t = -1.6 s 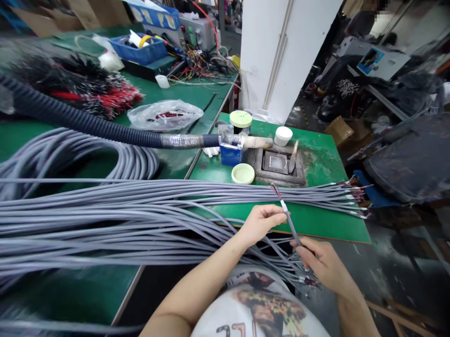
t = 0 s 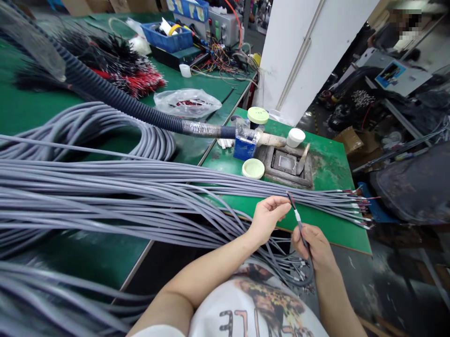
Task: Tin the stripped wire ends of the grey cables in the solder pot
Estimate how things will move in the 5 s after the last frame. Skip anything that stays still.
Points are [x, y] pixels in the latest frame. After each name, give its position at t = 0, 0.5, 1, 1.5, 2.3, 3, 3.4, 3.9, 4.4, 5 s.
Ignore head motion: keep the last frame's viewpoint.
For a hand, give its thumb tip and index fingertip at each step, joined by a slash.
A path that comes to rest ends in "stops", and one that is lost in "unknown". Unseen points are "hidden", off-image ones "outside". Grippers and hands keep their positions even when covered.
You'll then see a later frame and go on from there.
grey cable with stripped wire ends: [304, 238] [303, 241] [300, 235] [288, 195] [277, 169] [308, 176] [307, 177] [306, 176] [302, 179] [292, 198]
left hand: [291, 205]/[289, 204] [294, 208]/[288, 212] [289, 210]/[285, 213] [277, 198]/[274, 200] [278, 205]/[278, 206] [278, 204]/[279, 207] [278, 204]/[280, 207] [278, 204]/[280, 207] [278, 203]/[279, 206] [276, 194]/[273, 189]
right hand: [302, 226]/[294, 239] [296, 225]/[287, 222] [293, 210]/[287, 206] [274, 182]/[272, 185] [262, 161]/[262, 165] [297, 161]/[296, 164] [296, 162]/[295, 164] [296, 162]/[295, 164] [290, 161]/[290, 164] [281, 179]/[281, 187]

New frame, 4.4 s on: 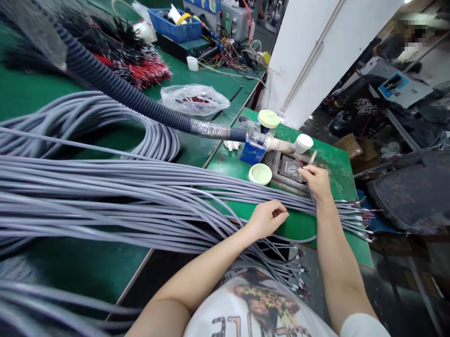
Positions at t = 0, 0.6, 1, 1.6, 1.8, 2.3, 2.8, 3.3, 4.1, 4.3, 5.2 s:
grey cable with stripped wire ends: [311, 190] [304, 213] [303, 224] [305, 230] [299, 232] [304, 248] [300, 247] [293, 240] [321, 185] [319, 181] [314, 168]
left hand: [287, 214]/[287, 217] [287, 206]/[283, 199] [291, 206]/[287, 200] [293, 215]/[295, 208] [294, 217]/[298, 211] [300, 237]/[305, 235] [297, 230]/[301, 235] [287, 217]/[290, 218] [291, 219]/[294, 219] [291, 222]/[294, 219] [284, 219]/[287, 217]
right hand: [300, 170]/[299, 173] [294, 191]/[293, 199] [293, 202]/[291, 208] [301, 214]/[297, 199] [297, 220]/[295, 201] [295, 221]/[293, 224] [305, 213]/[301, 212] [302, 209]/[297, 209] [302, 177]/[293, 171] [293, 171]/[286, 166] [284, 158]/[280, 157]

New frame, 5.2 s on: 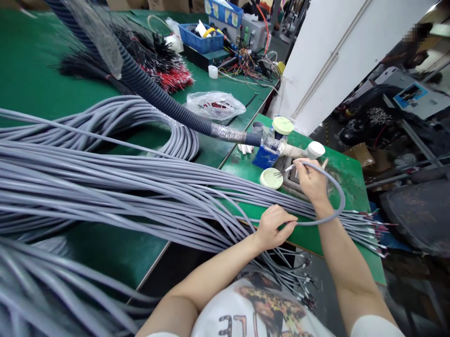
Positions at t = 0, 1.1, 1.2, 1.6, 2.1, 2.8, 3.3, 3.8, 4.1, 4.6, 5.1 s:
grey cable with stripped wire ends: [328, 176] [336, 180] [338, 182] [336, 239] [311, 261] [308, 259] [309, 262] hidden hidden hidden hidden
grey cable with stripped wire ends: hidden hidden hidden hidden hidden hidden hidden hidden [335, 243] [331, 254] [326, 256]
left hand: [295, 224]/[298, 222] [295, 224]/[300, 221] [294, 224]/[299, 220] [303, 223]/[310, 219] [313, 236]/[311, 251] [309, 234]/[313, 244] [313, 241]/[318, 249] [305, 227]/[309, 218] [312, 236]/[311, 237] [320, 238]/[318, 234] [319, 223]/[316, 225]
right hand: [297, 164]/[293, 163] [316, 164]/[315, 165] [318, 164]/[316, 165] [321, 227]/[321, 219] [308, 261]/[305, 258] [309, 265]/[303, 258] [306, 270]/[296, 260] [336, 310]/[329, 291] [340, 257]/[325, 243] [328, 264]/[319, 252] [320, 264]/[311, 252]

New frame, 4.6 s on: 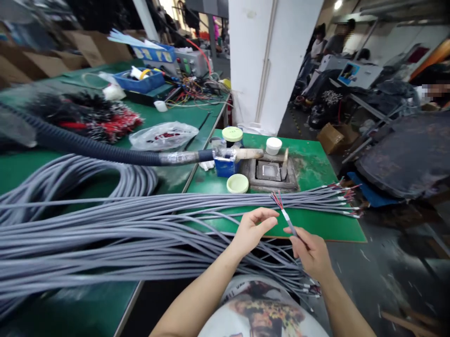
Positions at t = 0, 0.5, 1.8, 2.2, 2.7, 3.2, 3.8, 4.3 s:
grey cable with stripped wire ends: [293, 230] [286, 233] [300, 248] [296, 244] [293, 244] [294, 240] [298, 221] [298, 233]
left hand: [276, 219]/[277, 217] [268, 207]/[268, 210] [291, 218]/[294, 219] [287, 203]/[288, 205] [289, 202]/[285, 205] [280, 202]/[280, 204] [278, 206]/[277, 207] [278, 206]/[276, 212]
right hand: [292, 240]/[284, 233] [288, 243]/[278, 236] [299, 217]/[294, 226] [296, 214]/[292, 227] [292, 215]/[290, 228] [292, 214]/[286, 223] [281, 208]/[280, 211] [281, 209]/[282, 212]

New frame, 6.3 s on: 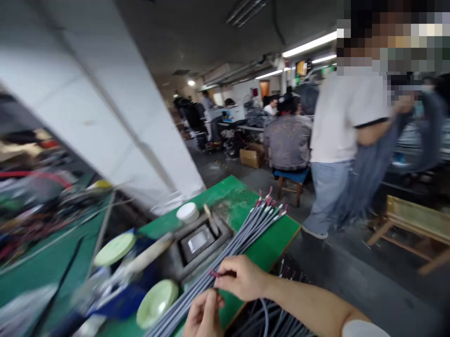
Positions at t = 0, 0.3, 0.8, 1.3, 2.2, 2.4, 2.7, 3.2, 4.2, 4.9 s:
grey cable with stripped wire ends: [263, 303] [225, 276] [213, 288] [209, 278] [227, 252] [228, 256] [229, 257] [217, 270] [215, 252] [218, 250]
left hand: [215, 292]/[215, 294] [218, 303]/[220, 300] [212, 307]/[214, 303] [207, 308]/[211, 306] [213, 309]/[213, 306] [213, 309]/[214, 305] [214, 312]/[216, 308] [215, 307]/[216, 305] [209, 315]/[211, 310] [210, 313]/[211, 309]
right hand: [214, 285]/[222, 285] [180, 270]/[190, 272] [151, 291]/[161, 287] [160, 269]/[170, 265] [201, 232]/[205, 231] [201, 231]/[204, 230] [189, 233]/[195, 233] [155, 267]/[164, 266] [188, 235]/[195, 235] [194, 234]/[200, 233]

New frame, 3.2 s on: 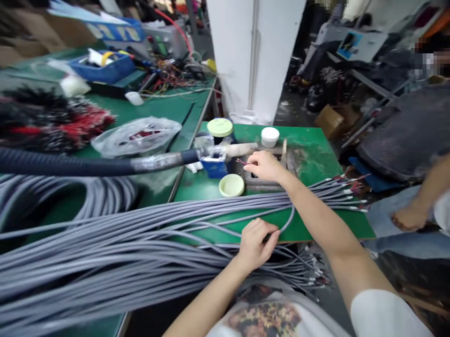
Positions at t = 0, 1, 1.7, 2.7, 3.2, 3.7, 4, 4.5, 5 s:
grey cable with stripped wire ends: [292, 212] [292, 194] [292, 194] [332, 253] [321, 268] [287, 264] [283, 255] [276, 248] [271, 247]
left hand: [277, 234]/[278, 234] [272, 236]/[274, 233] [273, 235]/[274, 233] [294, 214]/[289, 207] [296, 232]/[296, 220] [280, 239]/[285, 236] [275, 235]/[280, 234] [267, 228]/[272, 224] [258, 223]/[266, 218]
right hand: [246, 167]/[250, 171] [268, 160]/[272, 164] [270, 162]/[274, 165] [311, 221]/[296, 205] [304, 234]/[294, 210] [266, 219]/[265, 223] [283, 197]/[279, 201] [270, 214]/[267, 219] [274, 223]/[266, 218]

